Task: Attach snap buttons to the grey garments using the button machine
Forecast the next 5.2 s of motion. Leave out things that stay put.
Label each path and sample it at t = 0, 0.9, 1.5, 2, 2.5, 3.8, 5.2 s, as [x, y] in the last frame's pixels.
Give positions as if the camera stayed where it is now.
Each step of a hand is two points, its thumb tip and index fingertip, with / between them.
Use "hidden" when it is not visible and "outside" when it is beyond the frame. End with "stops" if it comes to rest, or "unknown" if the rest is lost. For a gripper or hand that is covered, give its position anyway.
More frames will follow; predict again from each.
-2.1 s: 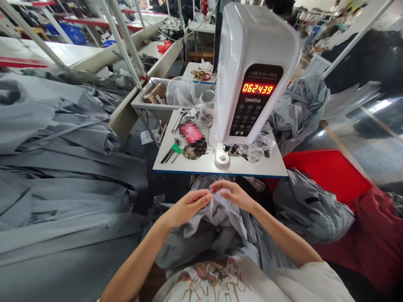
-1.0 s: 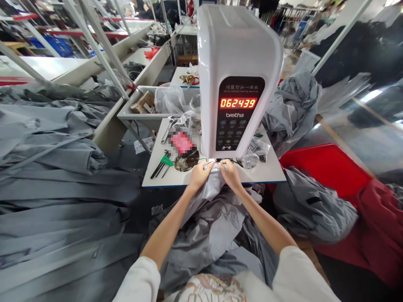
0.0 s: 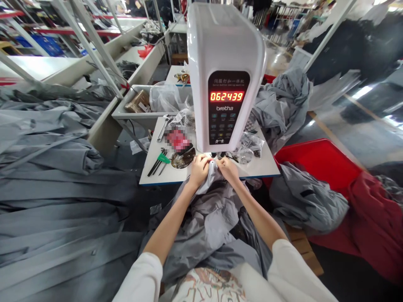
right hand: [217, 160]/[220, 167] [246, 161]/[242, 161] [247, 159]/[243, 160] [224, 164]/[220, 164] [214, 164]/[213, 163] [225, 151]/[225, 150] [238, 150]/[235, 150]

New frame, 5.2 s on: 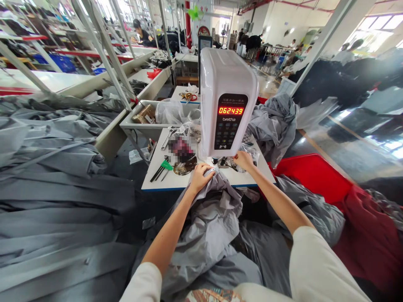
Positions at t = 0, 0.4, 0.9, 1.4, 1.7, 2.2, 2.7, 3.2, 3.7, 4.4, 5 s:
grey garment: [208, 226] [208, 227] [209, 225] [205, 224] [204, 225] [205, 228] [206, 230] [207, 235] [208, 226] [227, 243] [244, 273]
left hand: [214, 172]/[213, 169] [213, 172]/[213, 169] [214, 172]/[212, 169] [213, 172]/[212, 168] [213, 172]/[212, 168] [214, 172]/[212, 169] [214, 173]/[212, 169] [214, 173]/[213, 169] [208, 165]/[205, 170] [213, 209]/[206, 220] [260, 275]/[244, 249]
right hand: [236, 159]/[234, 159] [235, 158]/[233, 157] [219, 169]/[219, 169] [213, 167]/[214, 168] [213, 168]/[213, 169] [217, 167]/[219, 172] [218, 167]/[221, 173] [221, 168]/[221, 175] [225, 167]/[225, 172] [243, 203]/[240, 211] [257, 234]/[252, 246]

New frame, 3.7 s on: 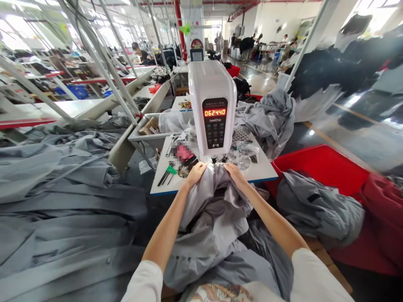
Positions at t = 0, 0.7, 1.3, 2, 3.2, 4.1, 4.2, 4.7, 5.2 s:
grey garment: [213, 222] [222, 228] [237, 252] [222, 229] [213, 223] [210, 227] [211, 222] [212, 219] [213, 215]
left hand: [207, 165]/[205, 170] [208, 200]/[205, 212] [247, 249]/[238, 233] [221, 220]/[214, 234] [227, 228]/[211, 240] [210, 185]/[205, 199] [211, 182]/[204, 194] [211, 169]/[206, 178] [211, 168]/[209, 176]
right hand: [224, 165]/[225, 170] [234, 192]/[233, 200] [246, 217]/[246, 230] [253, 147]/[249, 144] [219, 170]/[219, 170] [213, 203]/[212, 200] [217, 188]/[216, 191] [217, 167]/[217, 170] [217, 166]/[217, 168]

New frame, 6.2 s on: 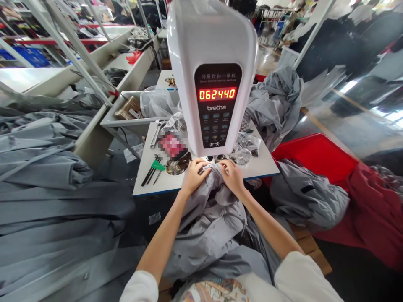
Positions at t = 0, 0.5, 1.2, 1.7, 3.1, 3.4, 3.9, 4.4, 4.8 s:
right hand: [223, 165]/[219, 164] [243, 161]/[239, 162] [243, 158]/[242, 159] [212, 164]/[211, 164] [251, 149]/[247, 149] [246, 162]/[242, 162] [231, 152]/[227, 152] [231, 150]/[230, 151] [232, 149]/[232, 151]

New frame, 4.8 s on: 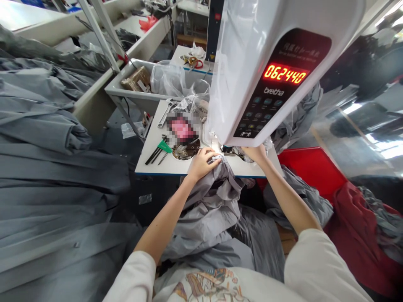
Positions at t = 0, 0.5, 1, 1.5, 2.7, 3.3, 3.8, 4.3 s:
grey garment: [209, 214] [211, 215] [211, 212] [210, 213] [211, 219] [214, 224] [212, 222] [208, 220]
left hand: [219, 160]/[219, 156] [219, 160]/[219, 156] [219, 160]/[219, 155] [218, 160]/[219, 156] [219, 161]/[219, 156] [220, 161]/[219, 156] [219, 161]/[218, 156] [214, 160]/[210, 153]
right hand: [243, 145]/[243, 148] [245, 146]/[244, 148] [226, 156]/[223, 158] [223, 160]/[217, 158] [224, 153]/[226, 159] [226, 152]/[226, 156] [227, 153]/[226, 157] [228, 156]/[227, 162]

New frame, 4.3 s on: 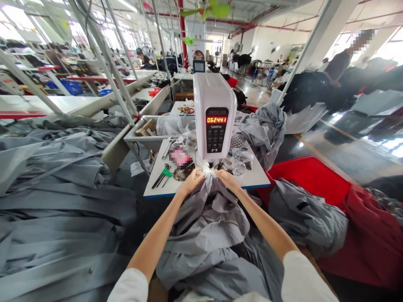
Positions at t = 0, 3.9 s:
grey garment: [207, 231] [229, 260]
left hand: [205, 176]/[203, 172] [202, 249]/[202, 236]
right hand: [216, 171]/[217, 176] [238, 219]/[233, 214]

